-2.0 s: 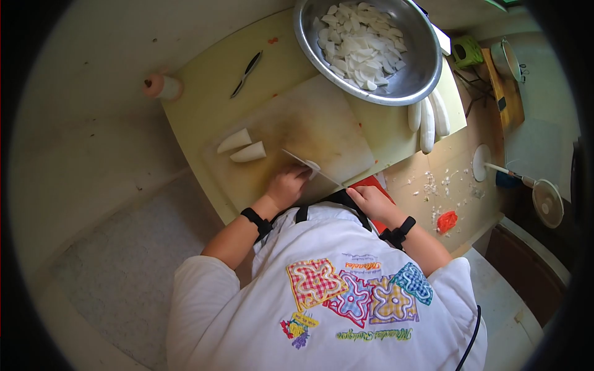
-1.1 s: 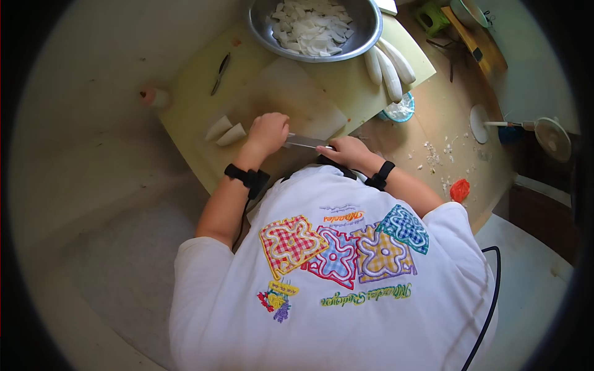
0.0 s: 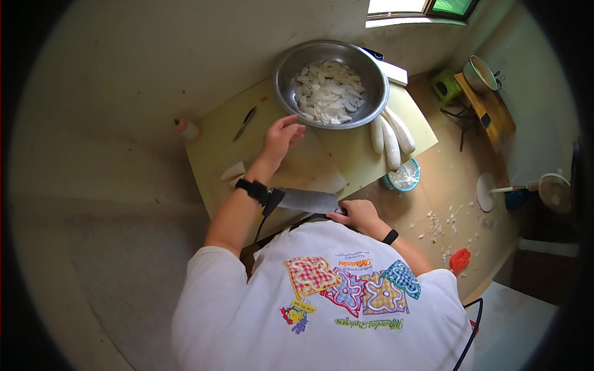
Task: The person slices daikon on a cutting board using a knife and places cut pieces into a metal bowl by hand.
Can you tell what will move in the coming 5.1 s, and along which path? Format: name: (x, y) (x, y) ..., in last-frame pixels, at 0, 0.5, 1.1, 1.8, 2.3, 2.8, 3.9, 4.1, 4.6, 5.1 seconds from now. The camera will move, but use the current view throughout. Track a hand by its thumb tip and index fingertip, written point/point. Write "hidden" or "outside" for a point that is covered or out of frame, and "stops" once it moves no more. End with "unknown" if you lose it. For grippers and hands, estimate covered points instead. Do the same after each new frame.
steel cleaver: (308, 201) (300, 182) (291, 182) (294, 194) (291, 192) (290, 192) (287, 189) (283, 187) (285, 187) (321, 166)
left hand: (292, 124)/(294, 117) (269, 197)/(268, 192) (282, 202)/(283, 192) (284, 202)/(286, 194) (283, 202)/(286, 193) (284, 202)/(285, 194) (282, 200)/(285, 192) (281, 198)/(284, 191) (282, 199)/(285, 191) (288, 185)/(287, 179)
right hand: (329, 216)/(349, 215) (330, 201)/(339, 214) (317, 201)/(331, 215) (319, 205)/(332, 217) (318, 206)/(331, 214) (316, 206)/(331, 214) (312, 201)/(329, 213) (308, 198)/(324, 210) (309, 198)/(321, 208) (336, 210)/(350, 218)

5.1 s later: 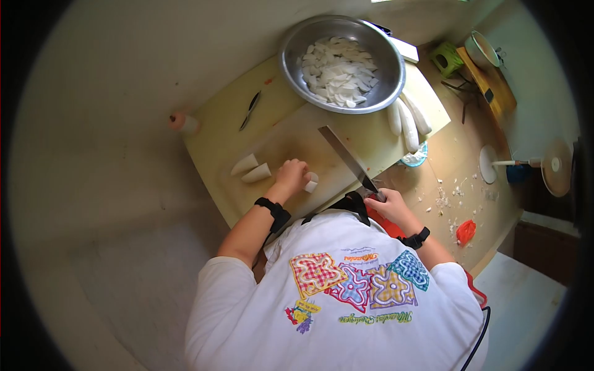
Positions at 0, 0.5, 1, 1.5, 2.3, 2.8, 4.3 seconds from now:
steel cleaver: (344, 155) (371, 170) (384, 173) (347, 170) (311, 184) stops
thin daikon slice: (312, 176) (314, 177) (337, 99) hidden hidden hidden hidden
left hand: (307, 176)/(305, 169) (315, 177)/(312, 172) (343, 99)/(340, 94) (293, 187)/(291, 184) (299, 194)/(304, 185) stops
right hand: (365, 202)/(378, 208) (387, 221)/(397, 227) (395, 221)/(402, 225) (379, 214)/(388, 218) (348, 210)/(357, 212) (349, 209)/(358, 211) (341, 207)/(347, 208)

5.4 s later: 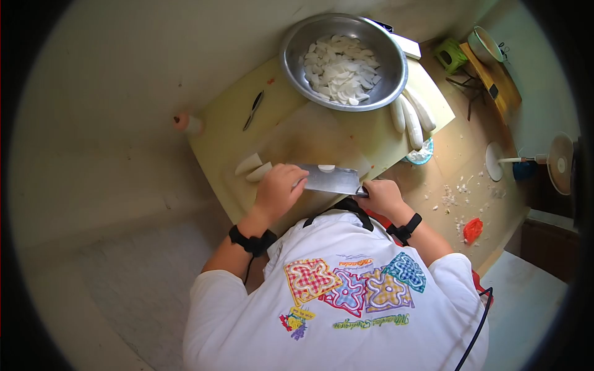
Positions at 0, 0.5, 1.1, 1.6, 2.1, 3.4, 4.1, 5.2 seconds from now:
steel cleaver: (329, 180) (365, 191) (378, 192) (371, 194) (335, 174) (318, 187) stops
short daikon chunk: hidden hidden hidden (316, 186) (311, 186) (304, 184) hidden (307, 183)
thin daikon slice: (326, 168) (354, 175) (371, 170) hidden hidden hidden hidden hidden
left hand: (306, 183)/(306, 176) (347, 178)/(344, 173) (368, 167)/(363, 166) (320, 126)/(319, 128) (302, 190)/(301, 185) (305, 191)/(310, 184) stops
right hand: (361, 198)/(368, 193) (390, 205)/(398, 201) (407, 208)/(414, 205) (408, 211)/(415, 209) (374, 206)/(383, 206) (356, 214)/(365, 215) (355, 216)/(363, 215) (351, 212)/(362, 215)

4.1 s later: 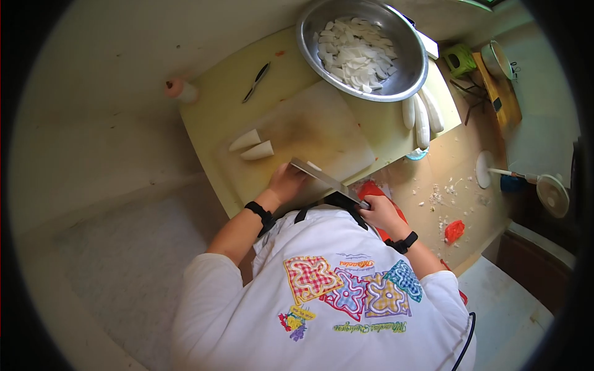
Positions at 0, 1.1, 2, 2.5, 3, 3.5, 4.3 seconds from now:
steel cleaver: (321, 176) (321, 174) (314, 169) (317, 163) (345, 168) (383, 185) (384, 186)
thin daikon slice: (315, 166) (315, 166) (314, 165) (329, 160) (345, 154) (369, 168) hidden
left hand: (305, 179)/(310, 173) (307, 179)/(311, 172) (307, 178)/(311, 171) (304, 176)/(308, 171) (324, 157)/(323, 151) (366, 173)/(364, 170) (333, 113)/(320, 101)
right hand: (357, 209)/(364, 209) (353, 204)/(363, 209) (343, 196)/(349, 199) (347, 190)/(347, 186) (378, 194)/(385, 190) (405, 209)/(414, 205) (416, 210)/(423, 208)

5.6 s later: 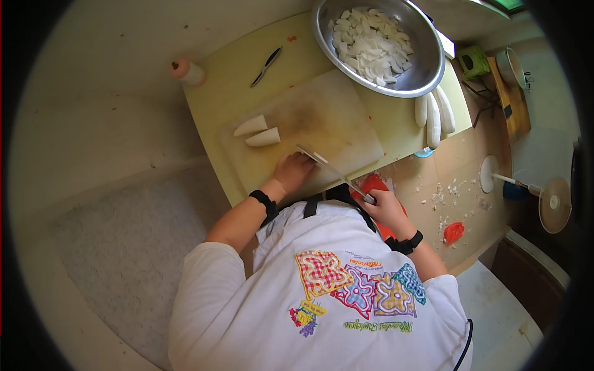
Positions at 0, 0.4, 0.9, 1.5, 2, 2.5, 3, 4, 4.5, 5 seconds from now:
steel cleaver: (326, 166) (324, 165) (324, 165) (324, 164) (320, 160) (319, 158) (319, 159) (383, 182) (391, 187) (390, 173)
thin daikon slice: hidden (320, 158) (320, 158) (320, 158) (320, 158) (321, 158) (320, 158) (367, 158) (409, 109) hidden
left hand: (312, 169)/(315, 163) (314, 169)/(315, 162) (315, 168)/(316, 159) (316, 165)/(317, 160) (315, 165)/(315, 161) (316, 164)/(317, 161) (316, 165)/(315, 162) (372, 172)/(370, 162) (428, 121)/(421, 107) (317, 119)/(309, 110)
right hand: (358, 201)/(370, 204) (359, 200)/(370, 203) (358, 199)/(369, 204) (357, 197)/(367, 204) (350, 192)/(359, 199) (349, 188)/(357, 194) (349, 187)/(353, 189) (409, 205)/(417, 202) (421, 213)/(428, 213) (412, 206)/(418, 205)

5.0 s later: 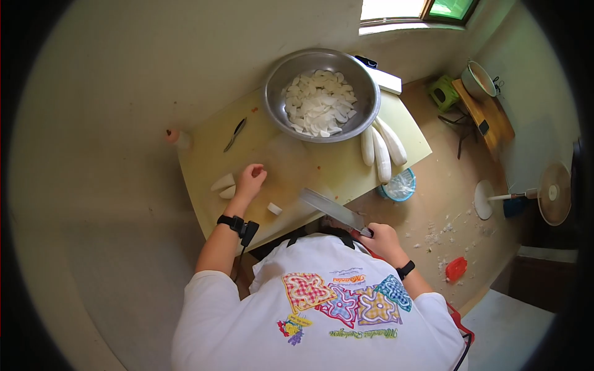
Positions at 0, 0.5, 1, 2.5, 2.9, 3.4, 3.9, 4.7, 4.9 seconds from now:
steel cleaver: (332, 209) (285, 206) (277, 210) (275, 208) (274, 206) (283, 197) (311, 208) (333, 218) (329, 222)
thin daikon slice: hidden hidden hidden (278, 208) (277, 207) (288, 191) (305, 193) (328, 134) hidden
left hand: (266, 172)/(262, 166) (268, 213)/(270, 220) (274, 208)/(276, 217) (274, 210)/(277, 216) (274, 211)/(278, 216) (260, 206)/(259, 213) (295, 198)/(297, 191) (330, 131)/(336, 130) (305, 128)/(302, 119)
right hand: (358, 236)/(368, 235) (319, 229)/(330, 240) (303, 233)/(316, 241) (296, 226)/(312, 236) (297, 224)/(312, 233) (308, 221)/(322, 220) (341, 229)/(349, 223) (367, 241)/(377, 239) (366, 243)/(374, 240)

